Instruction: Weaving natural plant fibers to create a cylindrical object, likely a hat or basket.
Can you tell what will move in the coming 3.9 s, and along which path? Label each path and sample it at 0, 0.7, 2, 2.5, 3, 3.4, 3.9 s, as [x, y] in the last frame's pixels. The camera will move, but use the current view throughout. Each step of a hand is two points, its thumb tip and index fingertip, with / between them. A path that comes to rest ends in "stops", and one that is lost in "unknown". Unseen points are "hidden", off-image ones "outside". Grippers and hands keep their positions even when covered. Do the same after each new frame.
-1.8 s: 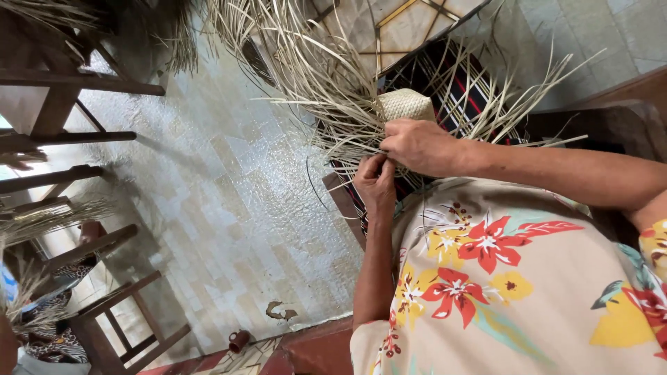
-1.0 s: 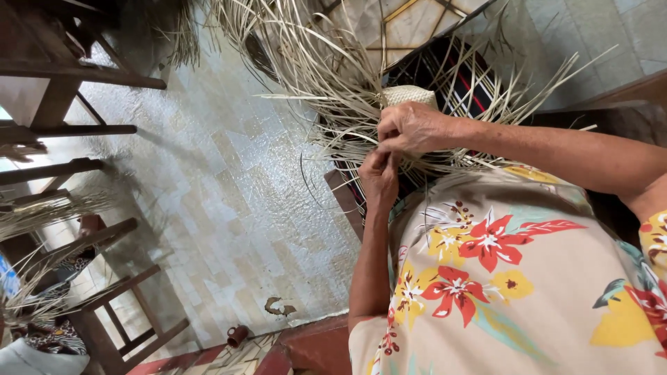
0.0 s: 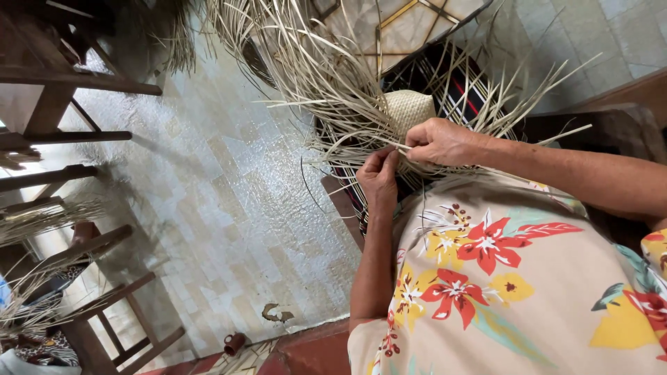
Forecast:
right hand: [410, 156]/[409, 159] [393, 147]/[396, 149] [406, 155]/[418, 164] [396, 144]/[395, 147] [403, 163]/[409, 160] [410, 155]/[425, 154] [399, 146]/[384, 141]

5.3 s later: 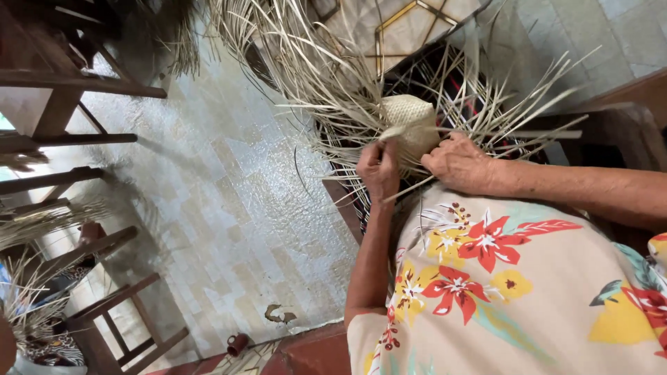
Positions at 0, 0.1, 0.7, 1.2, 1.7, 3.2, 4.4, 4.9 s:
partly woven straw basket with loose fiber strands: [409, 123] [407, 125] [408, 124] [408, 120] [410, 117] [409, 120] [406, 114] [404, 110]
left hand: [384, 140]/[387, 147] [357, 136]/[362, 140] [392, 146]/[392, 162] [398, 142]/[389, 152] [398, 137]/[392, 147] [408, 177]/[405, 180] [392, 154]/[397, 153] [389, 147]/[389, 145]
right hand: [433, 170]/[436, 168] [434, 169]/[437, 169] [427, 179]/[427, 170] [475, 180]/[418, 155] [416, 194]/[418, 198] [392, 202]/[378, 198] [385, 149]/[388, 153] [376, 144]/[364, 147]

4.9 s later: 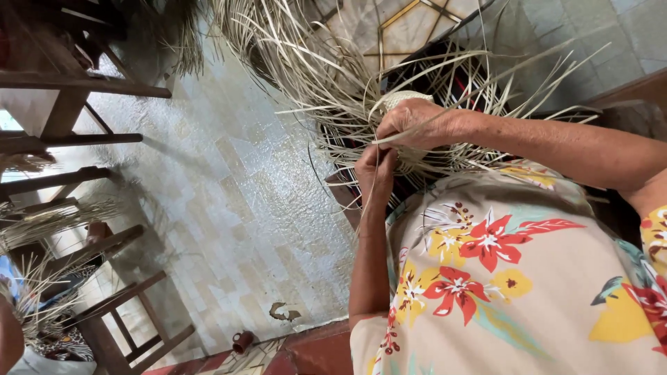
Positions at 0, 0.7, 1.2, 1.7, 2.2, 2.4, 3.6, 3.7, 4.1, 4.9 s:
left hand: [391, 146]/[392, 144] [399, 149]/[403, 149] [400, 150]/[400, 147] [399, 147]/[403, 148] [398, 149]/[402, 154] [400, 148]/[402, 157] [394, 145]/[402, 149] [398, 143]/[403, 146] [404, 145]/[405, 153] [399, 142]/[401, 152]
right hand: [378, 144]/[366, 147] [402, 149]/[400, 151] [412, 158]/[413, 154] [392, 150]/[382, 151] [399, 169]/[405, 167] [407, 150]/[428, 153] [407, 167]/[411, 158] [406, 167]/[411, 163] [412, 158]/[439, 153] [396, 147]/[401, 140]

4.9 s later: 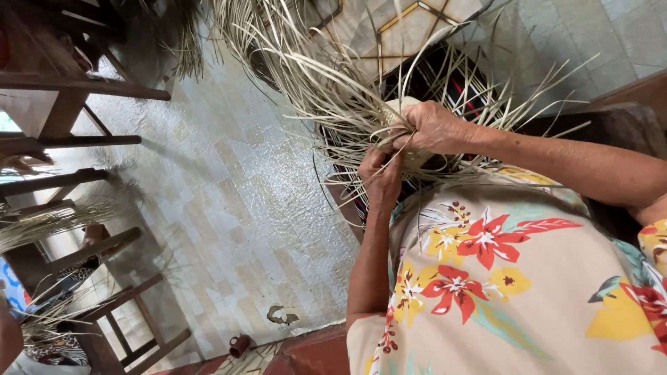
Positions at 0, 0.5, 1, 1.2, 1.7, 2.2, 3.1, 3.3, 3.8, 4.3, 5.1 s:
left hand: [397, 142]/[399, 152] [401, 141]/[400, 152] [387, 138]/[393, 148] [345, 137]/[351, 140] [380, 148]/[375, 151] [392, 139]/[393, 157] [394, 135]/[393, 139] [395, 133]/[396, 154] [380, 156]/[388, 161] [385, 146]/[384, 147] [392, 152]/[394, 150]
right hand: [394, 147]/[399, 140] [442, 176]/[444, 117] [429, 164]/[437, 160] [438, 164]/[439, 165] [438, 163]/[439, 165] [509, 121]/[502, 115] [393, 136]/[389, 130] [390, 141]/[393, 135] [388, 196]/[379, 193] [404, 145]/[409, 146] [390, 151]/[393, 149]

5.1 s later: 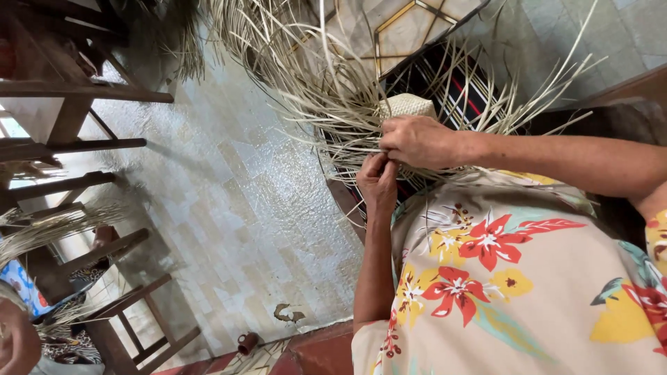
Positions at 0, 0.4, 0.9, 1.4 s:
right hand: [390, 154]/[394, 152] [382, 149]/[384, 146] [396, 158]/[396, 158] [409, 154]/[417, 156]

